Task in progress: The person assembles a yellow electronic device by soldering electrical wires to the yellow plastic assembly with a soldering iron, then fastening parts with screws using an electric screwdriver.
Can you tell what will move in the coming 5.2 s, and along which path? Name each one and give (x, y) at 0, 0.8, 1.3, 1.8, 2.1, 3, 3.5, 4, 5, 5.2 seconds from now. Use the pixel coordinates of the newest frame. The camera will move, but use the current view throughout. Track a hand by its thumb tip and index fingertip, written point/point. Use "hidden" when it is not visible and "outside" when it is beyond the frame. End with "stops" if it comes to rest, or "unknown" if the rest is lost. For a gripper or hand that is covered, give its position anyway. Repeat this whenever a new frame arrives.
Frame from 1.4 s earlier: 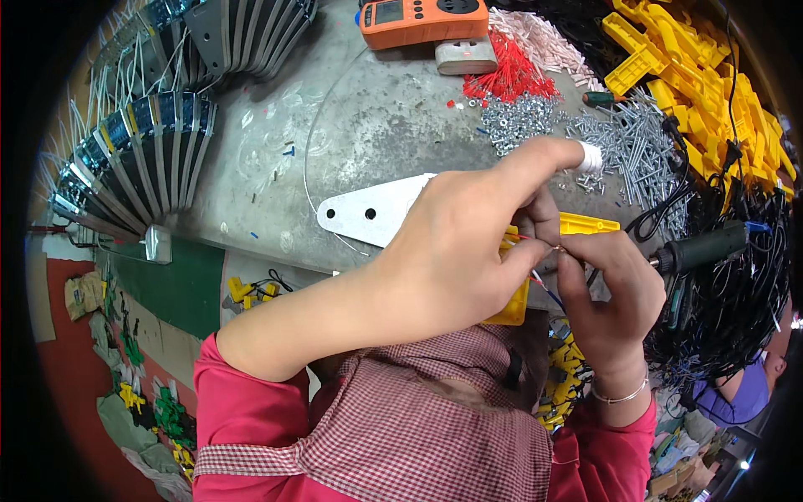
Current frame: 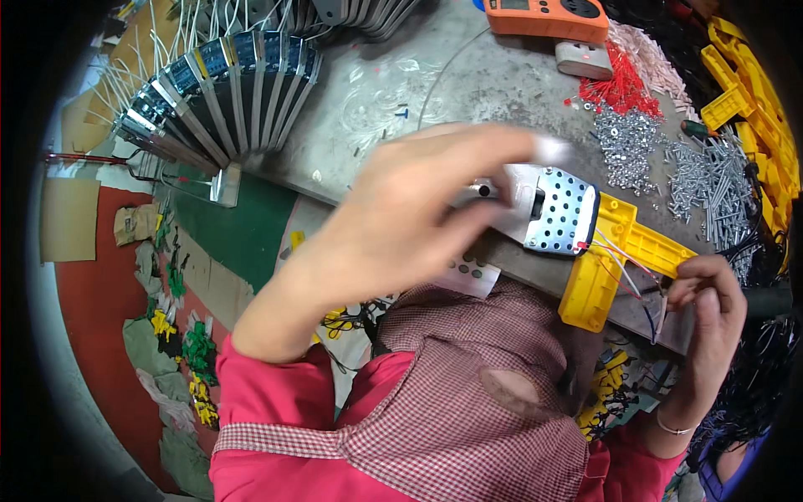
black and orange soldering iron: hidden outside hidden (788, 310) (776, 281) (777, 273) (769, 294) (767, 291) hidden hidden
yellow plastic assembly with metal plate and wires: (600, 238) (599, 241) (599, 241) (599, 241) (608, 263) (614, 249) (603, 248) (600, 245) (596, 210) (593, 220)
thin silver solder wire: (430, 90) (443, 64) (450, 45) (572, 93) (574, 101) (567, 78) (595, 106) (604, 102) (406, 81) (406, 81)
left hand: (492, 216)/(545, 164) (418, 188)/(449, 147) (509, 173)/(552, 138) (606, 238)/(657, 218) (614, 239)/(669, 212) (615, 239)/(673, 212) (605, 251)/(670, 211) (616, 258)/(680, 213) (601, 300)/(634, 281) (593, 288)/(621, 273)
right hand: (691, 285)/(678, 270) (711, 216)/(704, 217) outside unknown

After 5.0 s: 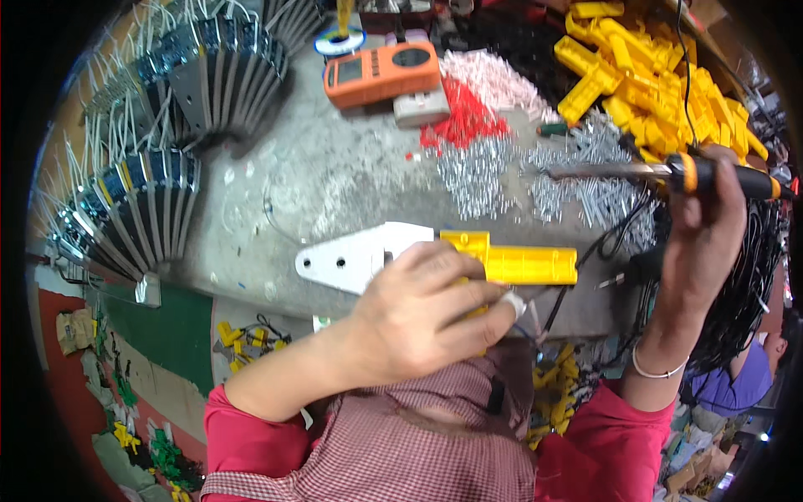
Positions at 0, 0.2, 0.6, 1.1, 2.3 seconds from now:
black and orange soldering iron: (681, 173) (590, 42) (475, 22) hidden hidden
yellow plastic assembly with metal plate and wires: (462, 251) (464, 258) (470, 264) (452, 271) (448, 283)
left hand: (481, 330)/(505, 306) (474, 320)/(493, 302) (477, 311)/(490, 282) (439, 298)/(446, 277) (460, 288)/(468, 261)
right hand: (722, 161)/(706, 146) (614, 40)/(605, 36) (518, 77)/(511, 51) (508, 338)/(500, 305) (511, 284)/(514, 285)

